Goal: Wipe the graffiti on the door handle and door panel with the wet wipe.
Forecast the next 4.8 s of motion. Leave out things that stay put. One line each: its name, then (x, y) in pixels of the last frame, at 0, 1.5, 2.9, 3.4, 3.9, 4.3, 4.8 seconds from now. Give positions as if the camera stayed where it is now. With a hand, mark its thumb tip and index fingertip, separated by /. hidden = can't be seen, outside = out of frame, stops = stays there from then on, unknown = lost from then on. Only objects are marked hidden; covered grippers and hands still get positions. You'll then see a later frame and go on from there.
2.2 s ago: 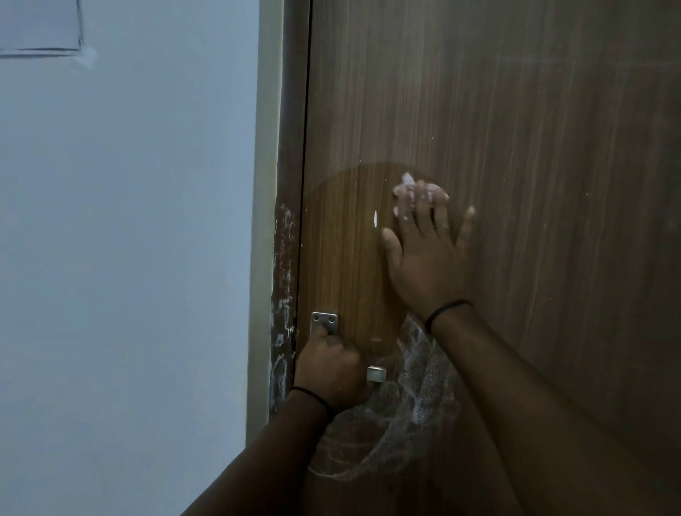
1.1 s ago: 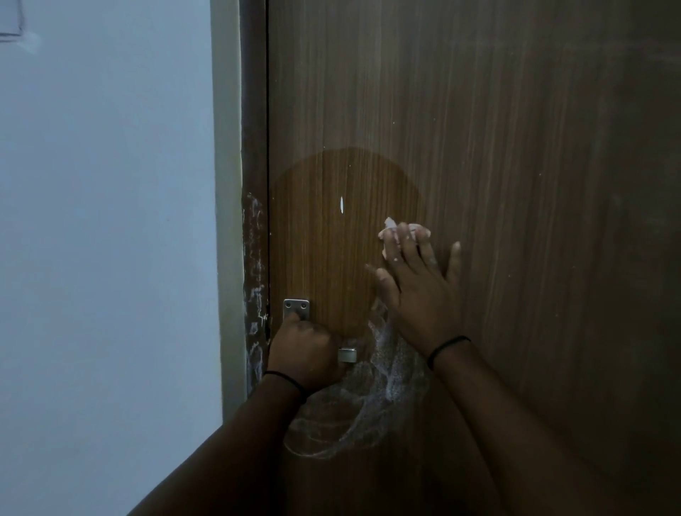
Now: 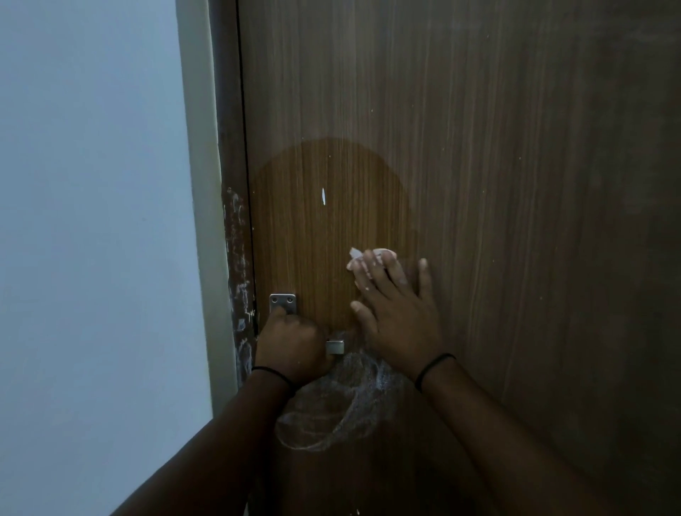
crumpled white wet wipe: (369, 257) (381, 275) (400, 226) (406, 307) (366, 316) (348, 329) (340, 327)
left hand: (340, 339)/(311, 346) (340, 338)/(311, 347) (333, 340)/(311, 347) (333, 340)/(310, 346) (336, 339)/(311, 347) (342, 346)/(322, 340) (300, 311)/(282, 318)
right hand: (360, 300)/(364, 260) (361, 317)/(371, 276) (384, 261)/(393, 225) (383, 339)/(398, 304) (347, 360)/(356, 320) (328, 377)/(329, 338) (324, 376)/(329, 335)

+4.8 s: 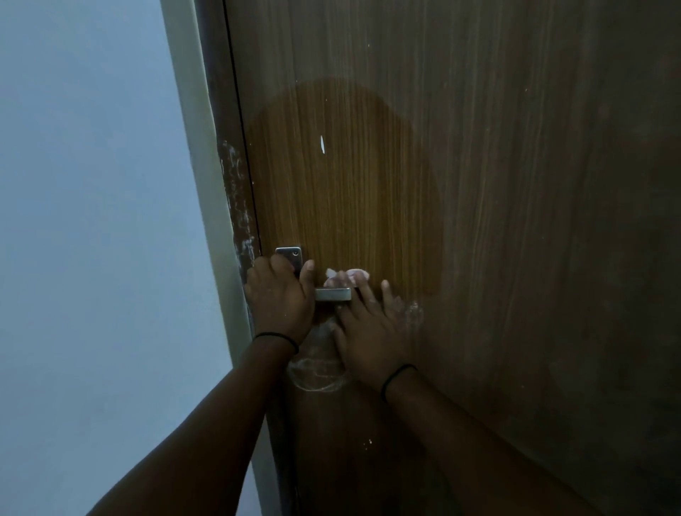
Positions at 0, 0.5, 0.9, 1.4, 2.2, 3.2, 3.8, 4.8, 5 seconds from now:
crumpled white wet wipe: (346, 278) (378, 289) (359, 290) (391, 304) (401, 305) (398, 310) (418, 322) (401, 344) (390, 318)
left hand: (307, 263)/(289, 271) (304, 290)/(280, 255) (306, 289)/(296, 251) (305, 288)/(295, 252) (393, 332)/(394, 305) (396, 318)/(395, 302) (413, 323)/(413, 317) (396, 350)/(397, 335) (385, 321)/(385, 313)
right hand: (334, 323)/(336, 285) (361, 329)/(370, 289) (336, 335)/(342, 296) (376, 342)/(382, 302) (407, 308)/(400, 304) (395, 241)/(395, 204) (401, 241)/(400, 207) stops

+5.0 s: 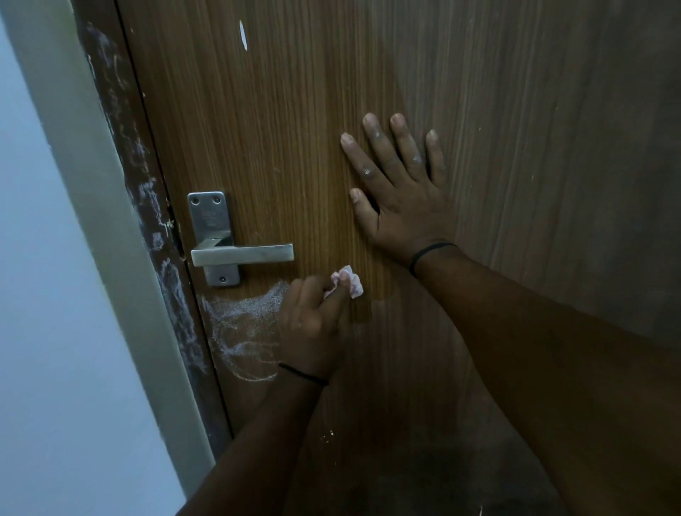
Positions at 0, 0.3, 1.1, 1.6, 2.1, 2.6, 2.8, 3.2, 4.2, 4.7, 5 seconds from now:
crumpled white wet wipe: (346, 282) (365, 292) (341, 303) (330, 290) (341, 314) (332, 313) (302, 287) (285, 274) (310, 309) (344, 327) (312, 307)
left hand: (340, 286)/(339, 277) (359, 297)/(359, 283) (335, 306)/(333, 303) (323, 292)/(322, 292) (334, 315)/(333, 313) (327, 317)/(327, 323) (296, 294)/(298, 299) (277, 276)/(277, 284) (305, 310)/(306, 316) (340, 326)/(340, 334) (303, 309)/(308, 313)
right hand: (360, 183)/(358, 133) (359, 181)/(357, 134) (361, 182)/(359, 132) (363, 182)/(359, 134) (365, 227)/(374, 181) (367, 227)/(376, 181) (366, 227)/(375, 181) (365, 226)/(376, 181) (360, 219)/(369, 175) stops

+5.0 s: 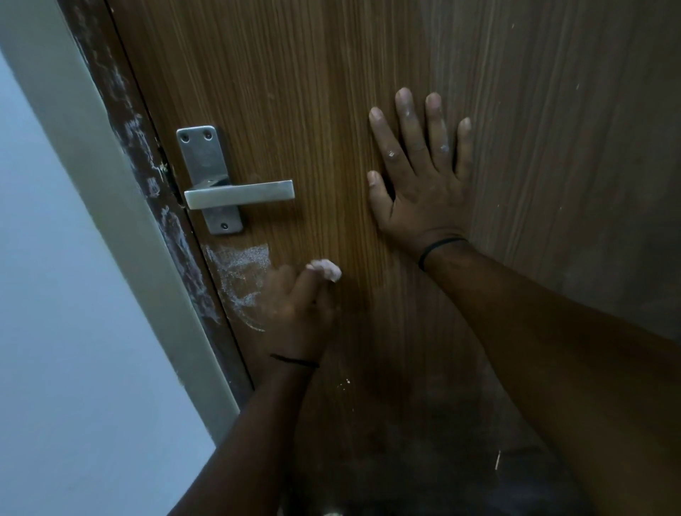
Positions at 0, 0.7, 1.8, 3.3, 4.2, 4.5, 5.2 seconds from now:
crumpled white wet wipe: (326, 269) (328, 310) (315, 293) (272, 253) (269, 295) (301, 315) (269, 306)
left hand: (316, 272)/(322, 276) (326, 312)/(326, 314) (306, 296)/(312, 298) (261, 251)/(268, 257) (266, 299)/(269, 295) (298, 321)/(300, 316) (265, 314)/(270, 312)
right hand: (379, 164)/(389, 110) (383, 174)/(392, 119) (371, 213)/(390, 162) (326, 222)/(358, 166) stops

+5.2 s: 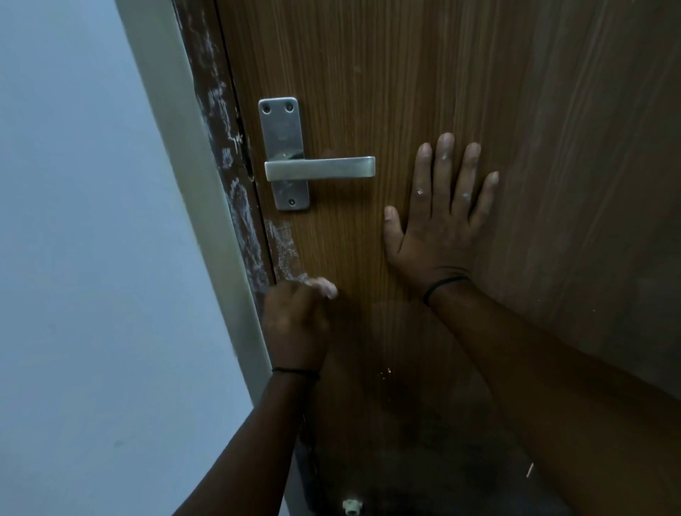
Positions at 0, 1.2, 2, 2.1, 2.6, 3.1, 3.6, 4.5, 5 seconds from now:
crumpled white wet wipe: (322, 286) (294, 232) (292, 250) (299, 274) (289, 285) (317, 310) (298, 299) (255, 165) (267, 189)
left hand: (318, 293)/(323, 292) (292, 238)/(293, 241) (291, 261)/(294, 260) (299, 283)/(302, 282) (290, 292)/(296, 289) (317, 322)/(323, 312) (294, 309)/(301, 304) (257, 173)/(260, 175) (263, 190)/(266, 203)
right hand: (391, 203)/(432, 149) (372, 231)/(378, 181) (371, 235)/(369, 189) stops

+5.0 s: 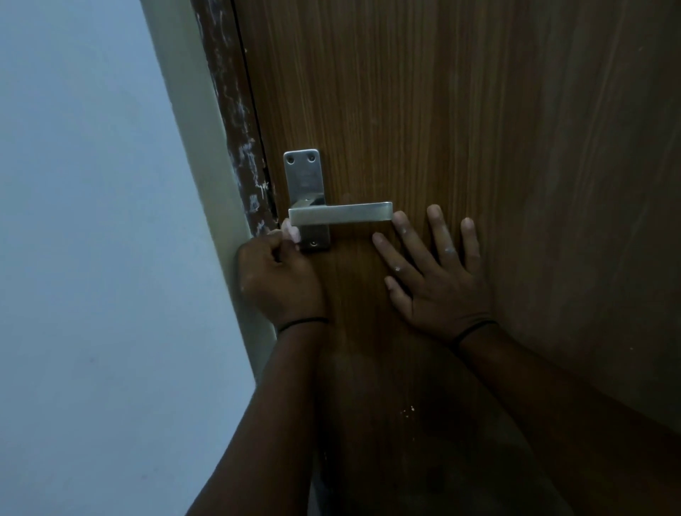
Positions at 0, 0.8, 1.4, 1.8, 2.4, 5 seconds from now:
crumpled white wet wipe: (291, 231) (291, 230) (301, 202) (395, 191) (284, 250) (295, 327)
left hand: (287, 232)/(289, 244) (283, 223)/(283, 223) (300, 188)/(304, 192) (382, 193)/(382, 200) (285, 273)/(289, 281) (288, 333)/(288, 340)

